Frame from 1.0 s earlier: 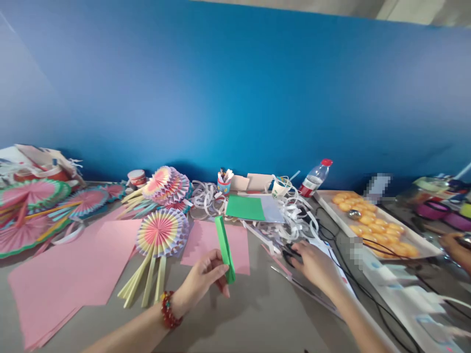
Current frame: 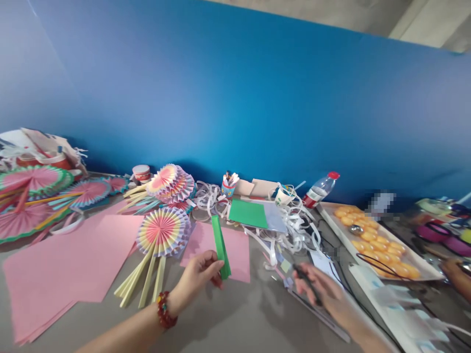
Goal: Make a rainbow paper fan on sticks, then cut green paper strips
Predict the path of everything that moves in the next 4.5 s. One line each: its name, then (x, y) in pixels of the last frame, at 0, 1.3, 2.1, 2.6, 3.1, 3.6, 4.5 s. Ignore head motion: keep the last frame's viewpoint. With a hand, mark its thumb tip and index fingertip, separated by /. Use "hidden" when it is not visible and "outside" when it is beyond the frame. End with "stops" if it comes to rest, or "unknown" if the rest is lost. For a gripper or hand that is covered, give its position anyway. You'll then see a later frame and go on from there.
folded green paper strip: (222, 247) (210, 238) stops
left hand: (226, 261)/(219, 270) (217, 253)/(219, 257) (217, 254)/(218, 259) stops

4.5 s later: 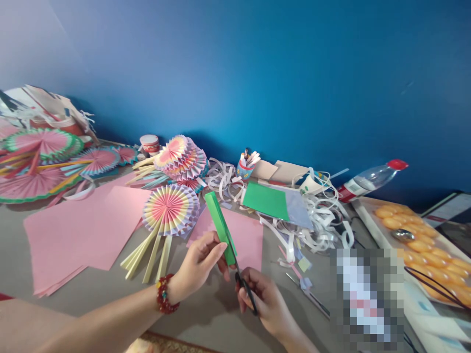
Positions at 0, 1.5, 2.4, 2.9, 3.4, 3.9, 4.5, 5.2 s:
folded green paper strip: (221, 228) (222, 231) (224, 238) (226, 241) (225, 242) (225, 242) (228, 245) (228, 245)

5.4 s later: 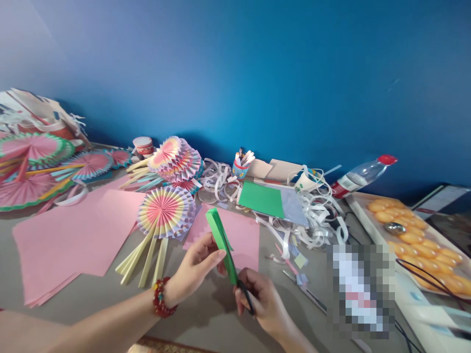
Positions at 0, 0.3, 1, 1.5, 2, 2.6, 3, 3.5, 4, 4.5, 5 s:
folded green paper strip: (222, 246) (221, 251) (225, 257) (226, 266) (230, 268) (231, 269) (231, 269) (230, 268) (231, 268) (231, 272) (232, 274)
thin green paper sliver: hidden hidden (232, 237) (244, 248) (239, 255) (235, 255) hidden hidden hidden hidden hidden
left hand: (223, 250)/(226, 248) (215, 238)/(213, 242) (220, 245)/(217, 250) (222, 247)/(219, 251) (224, 252)/(221, 255) (228, 254)/(223, 259) (227, 254)/(224, 260) (226, 254)/(224, 259) (226, 253)/(224, 259) (227, 256)/(226, 263) (228, 257)/(227, 265)
right hand: (234, 286)/(243, 295) (232, 289)/(243, 297) (239, 295)/(241, 297) (243, 295)/(244, 295) (245, 295)/(243, 295) (243, 295)/(238, 296) (243, 293)/(242, 297) (240, 292)/(242, 296) stops

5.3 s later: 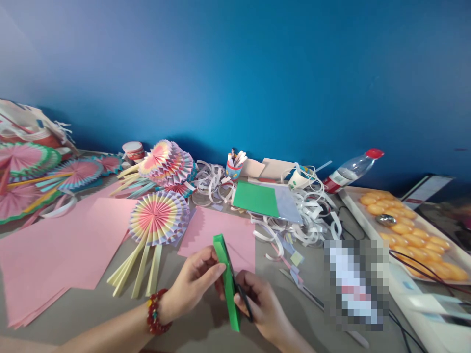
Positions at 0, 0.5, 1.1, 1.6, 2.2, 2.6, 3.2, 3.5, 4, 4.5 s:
folded green paper strip: (227, 281) (228, 285) (223, 282) (214, 277) (211, 267) (236, 289) (236, 285) (236, 283) (229, 273) (232, 277)
black-handled scissors: (235, 281) (234, 279) (254, 259) (283, 251) (289, 254) stops
thin green paper sliver: hidden hidden (207, 228) (207, 228) (207, 228) (201, 234) (202, 238) (202, 240) hidden hidden
left hand: (224, 264)/(223, 273) (226, 267)/(223, 276) (220, 261)/(219, 268) (217, 254)/(214, 258) (219, 255)/(216, 259) (235, 307)/(225, 296) (237, 300)/(226, 291) (236, 296)/(227, 290) (228, 279)/(232, 280) (220, 285)/(238, 273)
right hand: (235, 295)/(242, 298) (235, 295)/(243, 297) (247, 268)/(250, 272) (287, 262)/(291, 258) (296, 263)/(299, 262) (210, 237)/(205, 227) (210, 232)/(206, 227) (210, 234)/(208, 230) (276, 210)/(270, 209) (313, 281)/(310, 284)

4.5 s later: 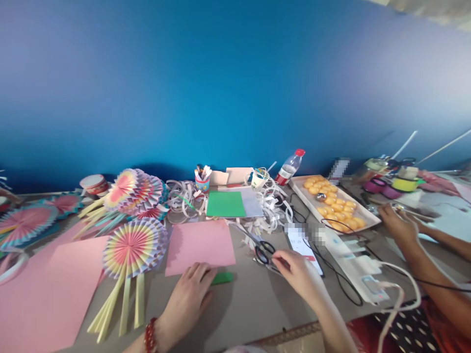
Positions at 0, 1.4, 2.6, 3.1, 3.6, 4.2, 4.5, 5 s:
folded green paper strip: (215, 279) (212, 278) hidden (202, 277) (204, 277) stops
long craft knife with clear handle: (283, 274) (255, 278) (257, 281) (257, 282) (258, 284) (254, 285) (252, 287) (248, 290)
right hand: (276, 260)/(275, 263) (255, 278)/(246, 276) (250, 283)/(241, 278) (252, 284)/(242, 279) (253, 287)/(241, 281) (250, 288)/(238, 281) (248, 288)/(235, 282) (241, 291)/(230, 284)

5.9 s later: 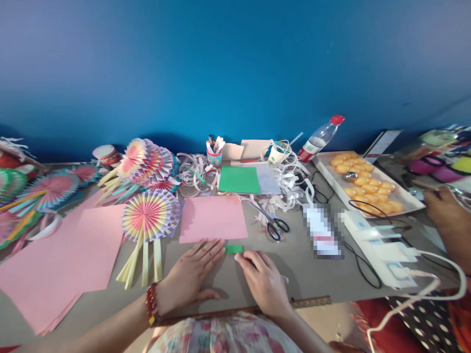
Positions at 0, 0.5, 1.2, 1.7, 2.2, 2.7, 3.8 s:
long craft knife with clear handle: (255, 265) (252, 264) (256, 265) (251, 265) (250, 265) (246, 265) (239, 266)
right hand: (245, 264)/(236, 256) (243, 262)/(234, 256) (249, 263)/(239, 256) (241, 263)/(231, 257) (240, 263)/(231, 258) (234, 264)/(228, 260) (227, 266)/(223, 263)

